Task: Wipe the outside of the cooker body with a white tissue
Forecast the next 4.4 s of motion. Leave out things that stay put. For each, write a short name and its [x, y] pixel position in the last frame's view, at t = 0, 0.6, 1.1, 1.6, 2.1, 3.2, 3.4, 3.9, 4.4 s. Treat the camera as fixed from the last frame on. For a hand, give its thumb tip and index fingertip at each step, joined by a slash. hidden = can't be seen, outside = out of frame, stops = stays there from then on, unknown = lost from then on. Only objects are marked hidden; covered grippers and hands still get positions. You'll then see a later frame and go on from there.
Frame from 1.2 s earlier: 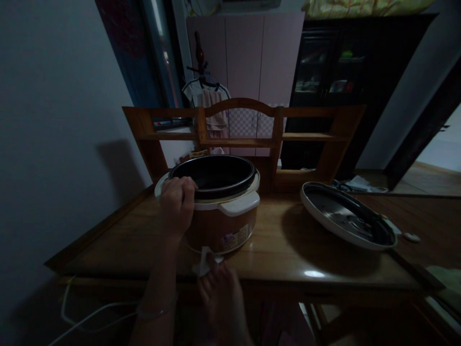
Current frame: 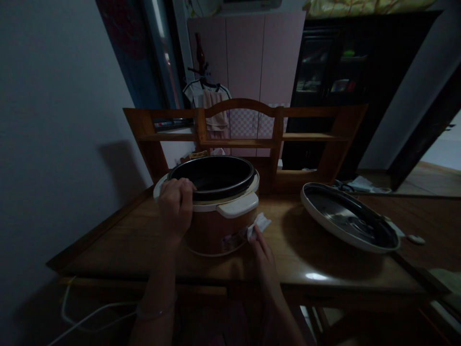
white tissue: [258, 226] [261, 221] [260, 220] [259, 225] [258, 227] [260, 214] [261, 212] [260, 222] [258, 225]
right hand: [254, 236]/[256, 225] [253, 229]/[256, 219] [254, 229]/[257, 217] [257, 233]/[262, 216] [256, 240]/[257, 220] [262, 223]/[255, 217] [260, 222]/[256, 214] [257, 226]/[251, 224] [255, 236]/[253, 231]

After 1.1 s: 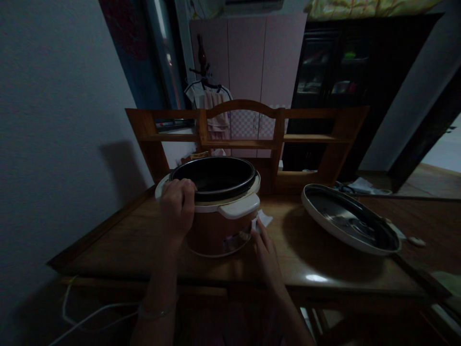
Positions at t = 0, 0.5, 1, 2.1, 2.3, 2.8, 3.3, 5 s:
right hand: [255, 230]/[258, 218] [258, 234]/[263, 217] [257, 241]/[258, 221] [263, 225]/[256, 218] [262, 223]/[257, 215] [258, 227]/[252, 225] [256, 237]/[254, 232] [259, 222]/[253, 221]

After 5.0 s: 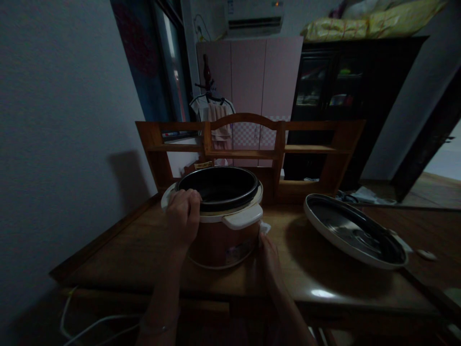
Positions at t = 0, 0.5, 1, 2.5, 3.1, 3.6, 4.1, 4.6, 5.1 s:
white tissue: [265, 228] [264, 233] [266, 229] [263, 236] [263, 236] [266, 219] [265, 231] [263, 232] [263, 237]
right hand: [262, 232]/[256, 231] [262, 240]/[257, 238] [264, 232]/[256, 230] [259, 244]/[256, 236] [259, 244]/[256, 238] [261, 230]/[259, 221] [261, 240]/[258, 234] [256, 247]/[257, 234] [256, 252]/[254, 239]

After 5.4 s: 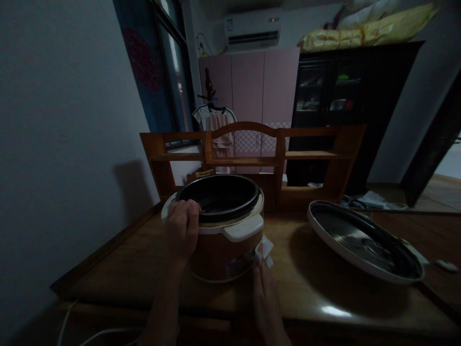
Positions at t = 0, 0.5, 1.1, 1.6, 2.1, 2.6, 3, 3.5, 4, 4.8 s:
white tissue: [264, 251] [266, 244] [261, 245] [261, 245] [265, 240] [267, 236] [269, 229] [267, 237] [267, 233] [267, 233]
right hand: [256, 265]/[257, 247] [260, 254]/[259, 241] [253, 265]/[259, 243] [255, 262]/[261, 242] unknown

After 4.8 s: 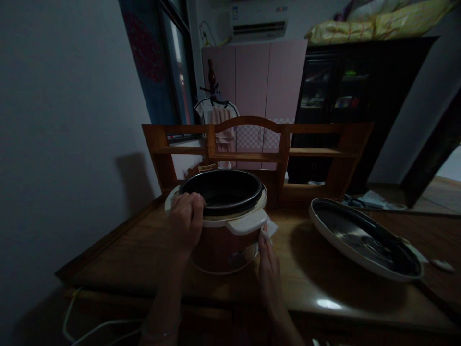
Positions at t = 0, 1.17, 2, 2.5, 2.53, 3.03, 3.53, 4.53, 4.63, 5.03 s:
white tissue: [269, 229] [270, 229] [268, 237] [271, 211] [271, 209] [270, 214] [272, 215] [264, 229] [270, 219] [272, 219]
right hand: [263, 241]/[265, 227] [265, 243]/[265, 228] [263, 246]/[262, 237] unknown

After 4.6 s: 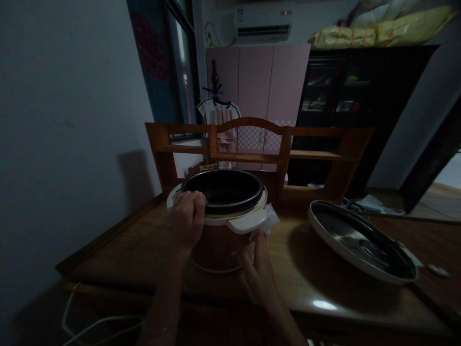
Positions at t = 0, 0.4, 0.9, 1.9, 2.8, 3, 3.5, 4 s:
white tissue: [269, 219] [271, 219] [265, 243] [268, 233] [271, 200] [271, 199] [270, 218] [280, 211]
right hand: [242, 249]/[260, 221] [251, 239]/[260, 218] [252, 250]/[256, 236] [263, 243]/[260, 230] [275, 206]/[266, 198] [274, 207]/[266, 200] [272, 224]/[264, 216] [288, 226]/[281, 211]

